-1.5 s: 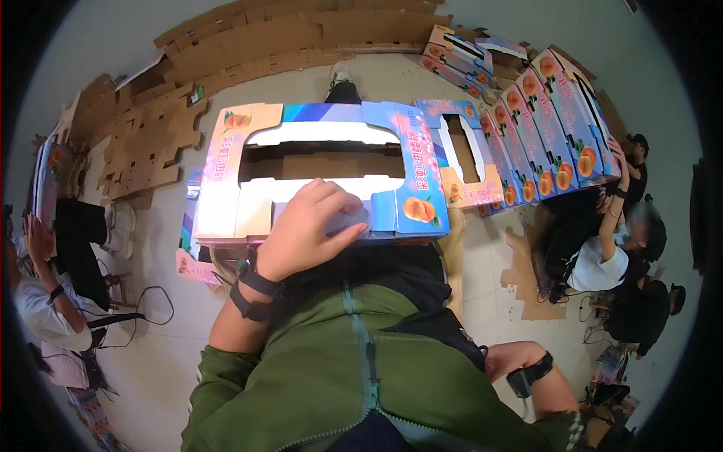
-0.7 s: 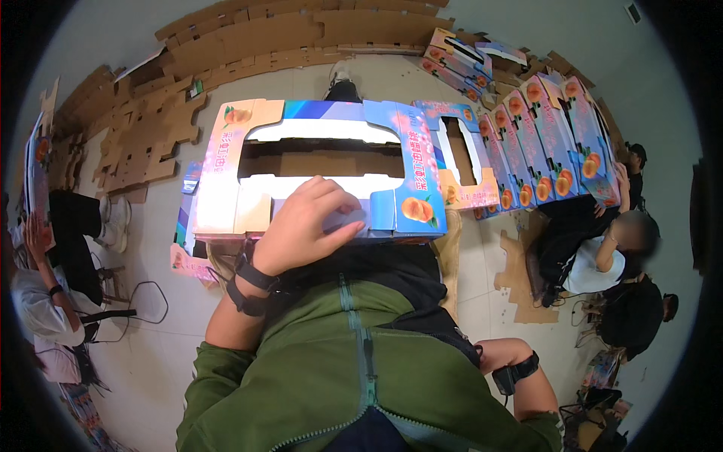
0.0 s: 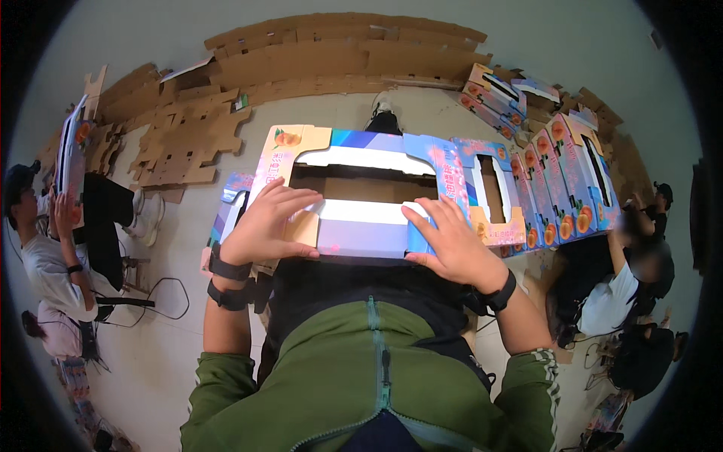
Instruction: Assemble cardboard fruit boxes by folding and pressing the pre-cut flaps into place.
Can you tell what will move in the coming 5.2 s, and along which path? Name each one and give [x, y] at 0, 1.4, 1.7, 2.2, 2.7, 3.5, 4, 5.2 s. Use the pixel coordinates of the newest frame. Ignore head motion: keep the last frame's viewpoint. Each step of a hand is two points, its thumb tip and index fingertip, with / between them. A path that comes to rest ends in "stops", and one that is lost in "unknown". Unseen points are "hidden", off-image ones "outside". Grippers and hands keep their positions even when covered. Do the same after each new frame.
blue and orange peach-print cardboard box: [361, 192] [362, 196] [363, 208] [368, 230] [364, 209] [397, 193] [405, 196] [517, 155]
blue and pink peach-print cardboard box: [229, 215] [229, 215] [229, 215] [229, 215] [229, 215] [229, 215] [229, 215] [270, 218]
left hand: [314, 259]/[320, 200] [324, 279]/[324, 226] [316, 296]/[329, 262] [284, 244]/[259, 176] [290, 220]/[265, 185] [356, 263]/[328, 212] [370, 166]/[362, 141] [271, 196]/[264, 203]
right hand: [405, 258]/[405, 208] [409, 258]/[416, 213] [417, 200]/[435, 134] [428, 234]/[448, 170] [431, 212]/[443, 152] [471, 190]/[467, 167] [446, 194]/[435, 195] [508, 195]/[515, 159]

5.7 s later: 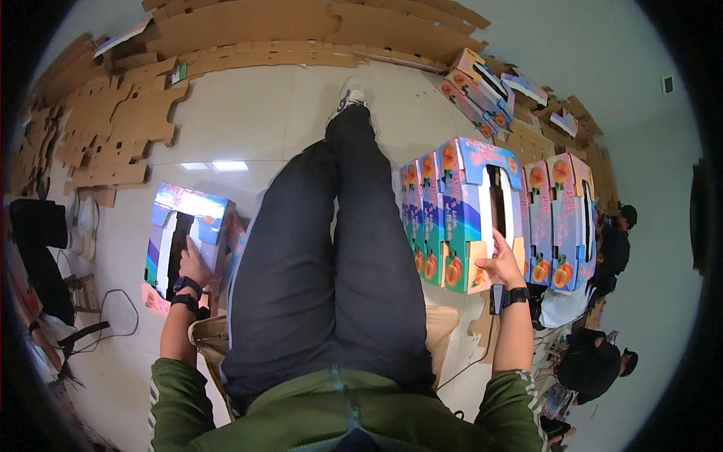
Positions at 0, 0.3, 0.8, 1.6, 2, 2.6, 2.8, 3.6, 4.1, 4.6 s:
blue and pink peach-print cardboard box: [186, 249] [169, 235] [250, 172] [272, 265] [270, 268] [266, 269] [265, 268] [257, 276] stops
left hand: [218, 280]/[185, 235] [186, 262]/[161, 217] [227, 324]/[166, 186] [290, 386]/[290, 294] [281, 381]/[286, 292] [284, 392]/[279, 293] [282, 378]/[284, 289] [301, 366]/[281, 290] [300, 355]/[283, 289] [296, 355]/[281, 292]
right hand: [475, 263]/[486, 227] [470, 264]/[478, 230] [409, 237]/[408, 234] [405, 211]/[407, 194] [401, 207]/[405, 193] [397, 209]/[398, 196] [396, 218]/[398, 208] [397, 210]/[402, 200] [395, 202]/[399, 197] [393, 201]/[394, 199]

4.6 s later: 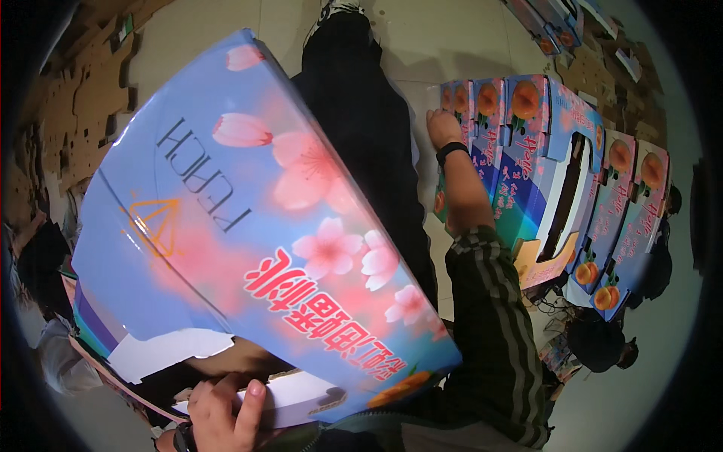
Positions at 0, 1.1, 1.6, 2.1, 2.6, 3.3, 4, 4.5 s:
blue and pink peach-print cardboard box: [249, 260] [257, 264] [265, 289] [248, 321] [235, 324] [211, 367] [288, 404] [289, 405]
left hand: [283, 422]/[253, 375] [287, 423]/[258, 378] [279, 427]/[256, 385] [276, 414]/[253, 384] [274, 405]/[255, 379] [275, 394]/[248, 387] [305, 415]/[341, 421] [272, 417]/[235, 395]
right hand: [432, 121]/[434, 118] [436, 130]/[438, 126] [455, 141]/[464, 131] [455, 139]/[457, 132] [442, 145]/[446, 140] [494, 211]/[548, 186] [349, 424]/[369, 415] [331, 421]/[364, 404]

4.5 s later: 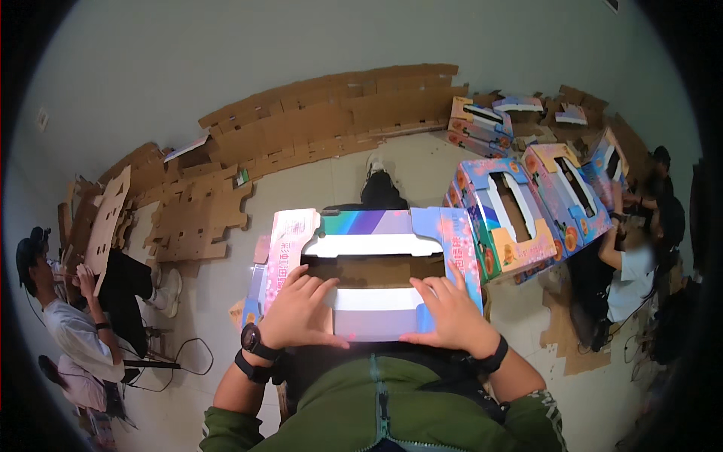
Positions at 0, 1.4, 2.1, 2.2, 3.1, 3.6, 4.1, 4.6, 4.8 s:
blue and pink peach-print cardboard box: [373, 271] [384, 202] [350, 228] [340, 238] [355, 242] [356, 245] [354, 242] [352, 252] [354, 256]
left hand: [347, 349]/[335, 281] [367, 306]/[381, 281] [342, 317]/[308, 313] [334, 334]/[299, 329] [335, 350]/[312, 341] [339, 346]/[320, 340] [354, 322]/[327, 306] [363, 334]/[339, 307] [359, 315]/[335, 302]
right hand: [402, 339]/[418, 280] [471, 225]/[443, 210] [390, 329]/[388, 311] [393, 340]/[392, 325] [417, 361]/[404, 348] [413, 352]/[405, 340] [381, 309]/[393, 299] [369, 317]/[386, 299] [369, 302]/[385, 289]

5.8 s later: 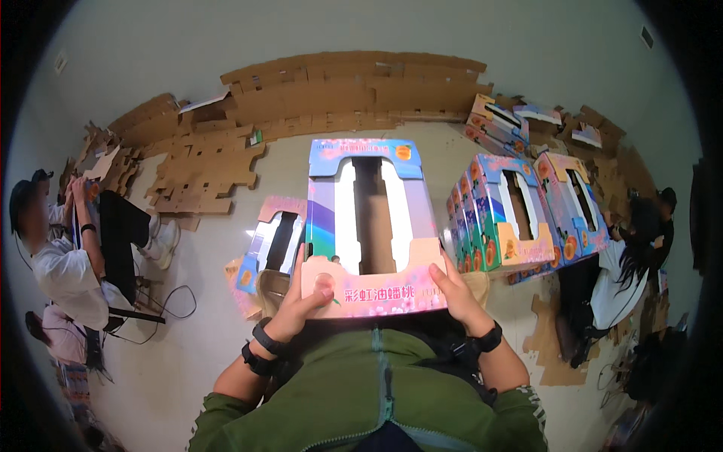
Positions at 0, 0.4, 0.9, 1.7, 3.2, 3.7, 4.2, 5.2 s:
blue and pink peach-print cardboard box: [371, 226] [366, 210] [370, 212] [404, 224] [517, 190] [517, 190] [519, 192] [533, 202]
blue and pink peach-print cardboard box: [272, 243] [272, 243] [272, 243] [272, 243] [285, 241] [279, 231] [261, 179] [398, 253]
left hand: [326, 292]/[305, 245] [321, 317]/[286, 253] [315, 332]/[284, 260] [357, 257]/[343, 238] [301, 279]/[283, 269] [280, 252]/[274, 254] [254, 223]/[235, 225] [316, 311]/[335, 256]
right hand: [431, 265]/[430, 244] [428, 290]/[445, 245] [446, 301]/[459, 243] [457, 256]/[467, 242] [519, 231]/[531, 197] [519, 231]/[528, 201] [521, 229]/[529, 202] [406, 324]/[408, 271]

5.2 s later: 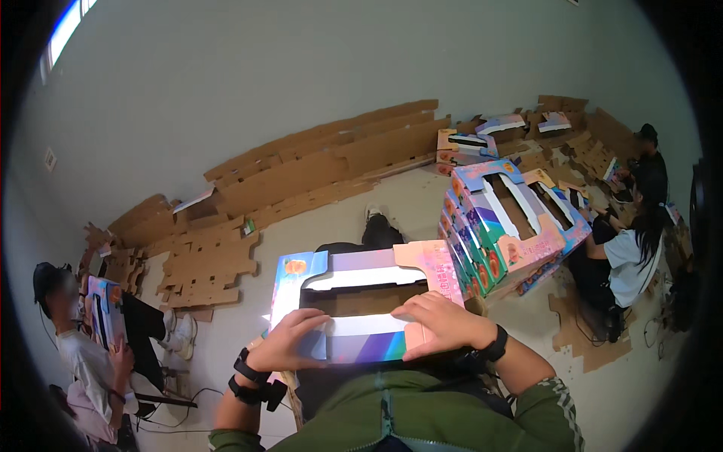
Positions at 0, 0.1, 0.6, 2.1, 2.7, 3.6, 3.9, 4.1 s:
blue and pink peach-print cardboard box: [367, 303] [366, 304] [359, 307] [367, 312] [370, 315] [357, 323] stops
left hand: [324, 368]/[329, 318] [331, 369]/[330, 319] [335, 371]/[333, 322] [328, 305]/[320, 265] [324, 305]/[318, 267] [311, 328]/[301, 286] [310, 354]/[299, 317] [314, 355]/[305, 317]
right hand: [406, 361]/[395, 316] [406, 359]/[398, 315] [404, 355]/[401, 321] [409, 284]/[392, 247] [407, 286]/[393, 249] [413, 304]/[398, 260] [432, 334]/[417, 290] [434, 332]/[422, 293]

